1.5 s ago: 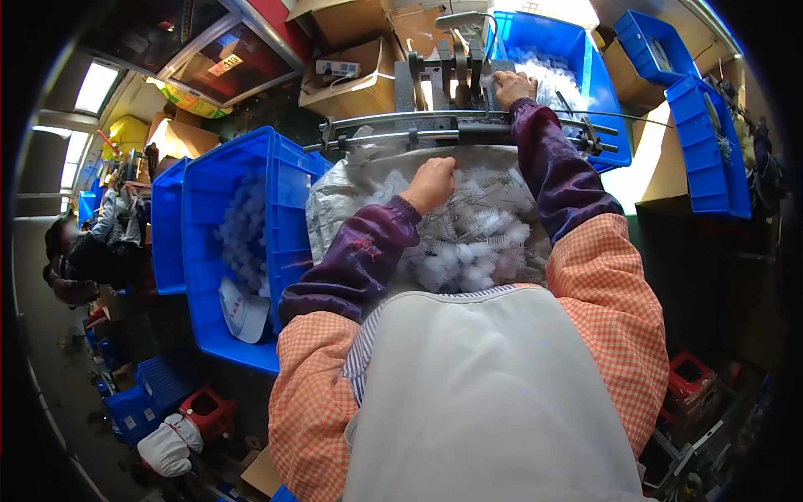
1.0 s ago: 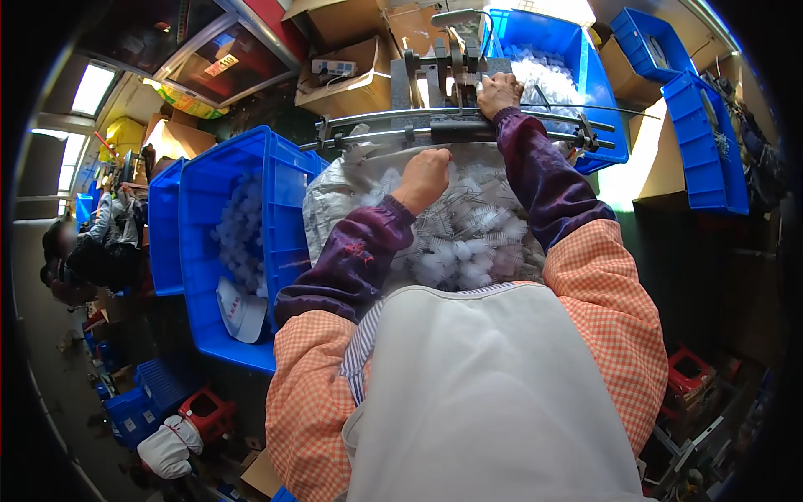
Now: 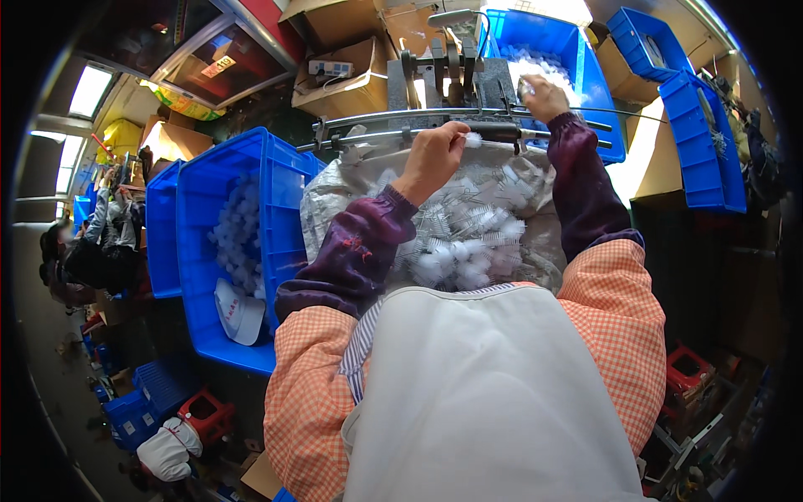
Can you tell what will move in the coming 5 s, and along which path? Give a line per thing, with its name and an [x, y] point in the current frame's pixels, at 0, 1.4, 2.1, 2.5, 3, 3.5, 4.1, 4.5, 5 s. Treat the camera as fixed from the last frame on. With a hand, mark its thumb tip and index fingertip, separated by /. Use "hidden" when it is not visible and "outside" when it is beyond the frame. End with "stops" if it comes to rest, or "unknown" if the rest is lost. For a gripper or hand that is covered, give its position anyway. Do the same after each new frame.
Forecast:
small white bristle brush on wire: [473, 139] [487, 80] [472, 80] hidden hidden hidden hidden hidden hidden
small white bristle brush on wire: hidden hidden [458, 152] [467, 146] [481, 102] [481, 80] [480, 80] [466, 80] hidden
sliding machine carriage with black sleeve: [486, 131] [481, 130] [462, 128] [485, 132] [485, 132] [481, 130] [473, 130] [454, 129] [485, 130]
left hand: [463, 140]/[465, 128] [456, 174]/[465, 155] [460, 150]/[460, 143] [462, 145]/[459, 134] [469, 147]/[457, 135] [448, 194]/[447, 194] [465, 174]/[464, 170] [469, 181]/[469, 174] [463, 177]/[471, 171]
right hand: [523, 90]/[524, 76] [497, 90]/[504, 83] [482, 88]/[488, 84] [517, 80]/[518, 76] [485, 107]/[481, 99] [484, 81]/[485, 77] [487, 88]/[494, 82] [474, 88]/[480, 84] [517, 84]/[515, 78]

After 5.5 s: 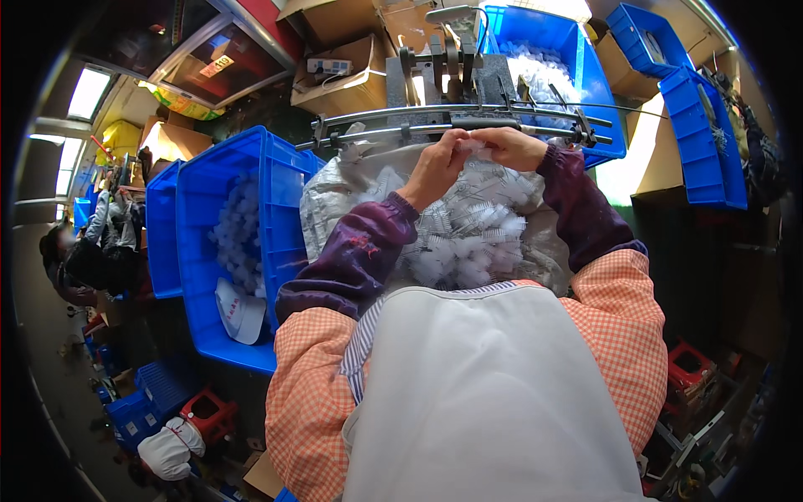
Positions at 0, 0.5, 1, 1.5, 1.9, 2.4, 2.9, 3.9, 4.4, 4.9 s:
small white bristle brush on wire: [472, 146] [480, 76] [479, 75] [473, 75] [465, 75] hidden hidden hidden hidden hidden
small white bristle brush on wire: hidden hidden hidden hidden [460, 161] [469, 153] [484, 92] [480, 76] [482, 74] [464, 77]
small white bristle brush on wire: hidden hidden hidden hidden hidden hidden hidden [444, 160] [447, 159] [458, 150]
sliding machine carriage with black sleeve: [483, 124] [482, 127] [481, 125] [469, 126] [454, 126] [483, 126] [483, 126] [481, 126] [481, 126] [451, 126]
left hand: [470, 154]/[467, 140] [463, 178]/[464, 172] [462, 168]/[462, 163] [466, 169]/[471, 167] [453, 165]/[461, 153] [462, 155]/[465, 144] [459, 162]/[455, 143] [456, 167]/[452, 157] [457, 166]/[455, 156] [460, 154]/[461, 143]
right hand: [480, 152]/[465, 139] [487, 79]/[486, 73] [483, 77]/[483, 71] [483, 84]/[489, 79] [473, 85]/[478, 79] [526, 72]/[527, 66] [490, 92]/[490, 89] [485, 77]/[487, 73] [490, 76]/[494, 72] [470, 85]/[475, 79]

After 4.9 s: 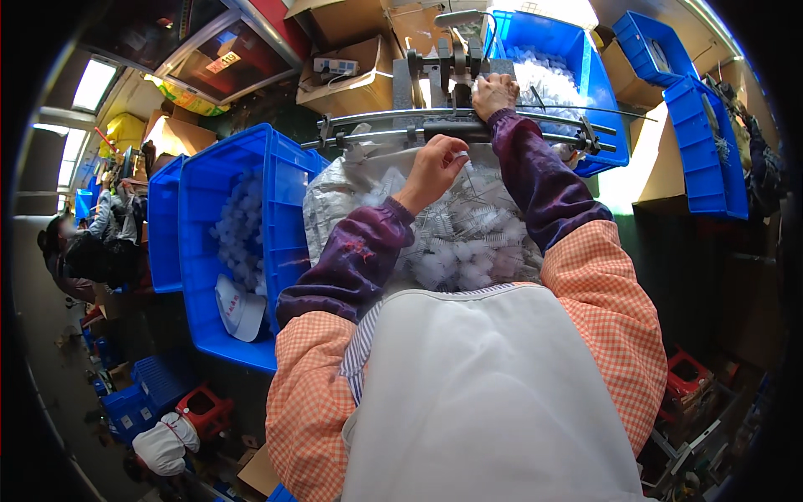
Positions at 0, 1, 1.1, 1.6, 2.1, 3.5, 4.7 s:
small white bristle brush on wire: [462, 156] [472, 137] [479, 137] [484, 79] [482, 78] hidden hidden
small white bristle brush on wire: hidden hidden hidden hidden hidden [464, 153] [485, 78]
sliding machine carriage with black sleeve: [455, 131] [486, 127] stops
left hand: [464, 160]/[465, 149] [465, 140]/[462, 135] [469, 140]/[464, 133] [447, 196]/[437, 192] [446, 194]/[440, 185] [463, 153]/[462, 145] [427, 171]/[427, 158]
right hand: [476, 90]/[481, 85] [492, 120]/[484, 104] [482, 140]/[468, 129] [489, 83]/[490, 78] [486, 80]/[487, 75] [530, 73]/[534, 68] [487, 80]/[489, 76]

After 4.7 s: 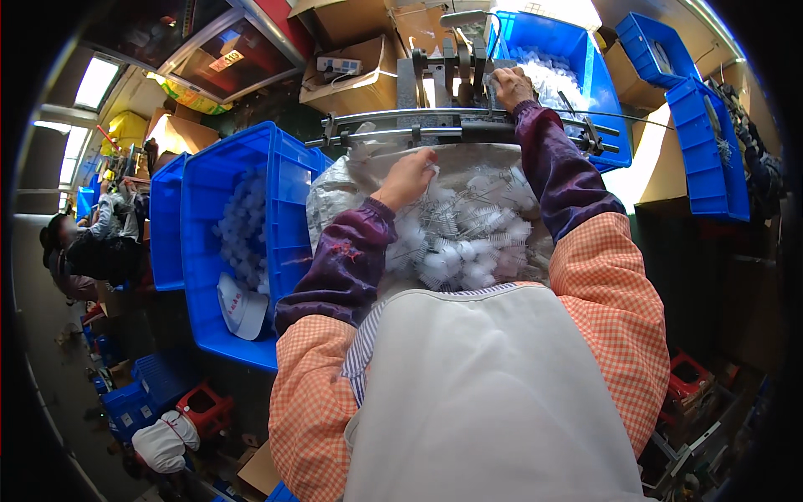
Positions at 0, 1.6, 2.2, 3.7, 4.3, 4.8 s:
small white bristle brush on wire: [433, 169] [447, 146] [478, 134] [495, 82] [475, 80] hidden
sliding machine carriage with black sleeve: [491, 131] [476, 130] hidden [489, 131] [460, 129] [490, 131]
left hand: [432, 171]/[432, 159] [451, 150]/[450, 142] [467, 141]/[461, 130] [449, 181]/[455, 175] [463, 180]/[469, 176] [464, 154]/[467, 145]
right hand: [492, 81]/[495, 77] [494, 90]/[498, 84] [489, 136]/[475, 123] [505, 88]/[511, 82] [481, 89]/[486, 84] [532, 80]/[535, 71]

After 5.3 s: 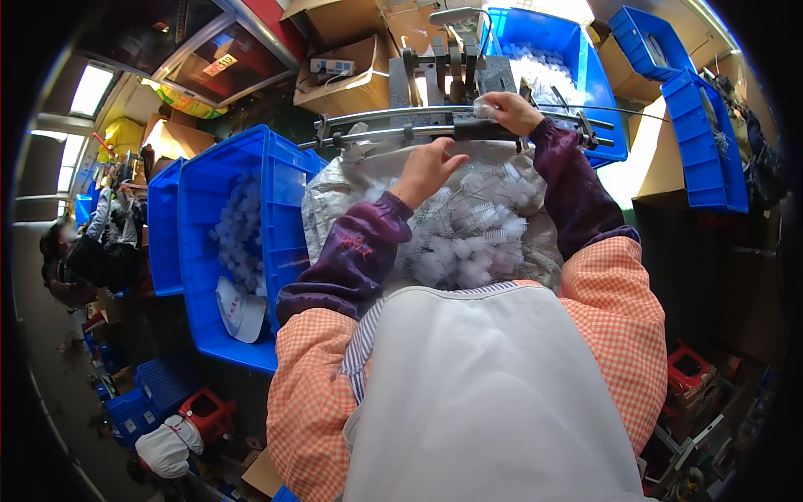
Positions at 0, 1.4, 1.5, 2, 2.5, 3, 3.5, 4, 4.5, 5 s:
small white bristle brush on wire: [483, 108] [480, 78] [480, 77] [487, 78] [488, 78] [485, 78] [486, 76] [487, 77] [483, 99] [470, 123]
left hand: [459, 162]/[451, 151] [440, 186]/[442, 166] [440, 186]/[442, 167] [439, 187]/[444, 170] [459, 155]/[459, 135] [463, 159]/[462, 142] [465, 160]/[462, 143] [466, 162]/[461, 144] [456, 116]/[455, 120] [464, 130]/[454, 121]
right hand: [483, 111]/[478, 104] [480, 78]/[482, 74] [481, 78]/[482, 73] [488, 76]/[488, 70] [489, 78]/[489, 71] [486, 80]/[486, 73] [487, 78]/[486, 73] [487, 78]/[488, 74] [488, 105]/[491, 97] [482, 123]/[473, 119]

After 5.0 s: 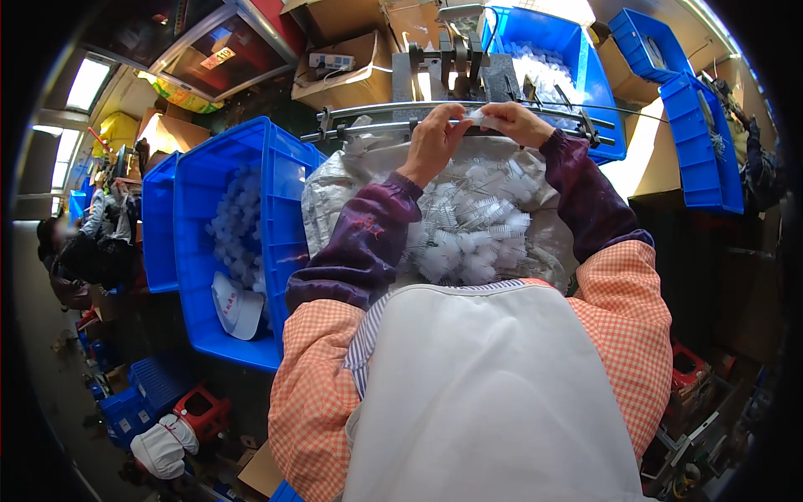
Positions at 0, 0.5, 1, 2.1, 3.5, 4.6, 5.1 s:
small white bristle brush on wire: [476, 117] [490, 75] stops
left hand: [470, 123]/[460, 115] [478, 138]/[466, 129] stops
right hand: [487, 118]/[477, 114] [496, 77]/[496, 72] [496, 76]/[496, 71] [495, 77]/[498, 74] [497, 80]/[498, 75] [491, 73]/[486, 69] [493, 75]/[492, 72]

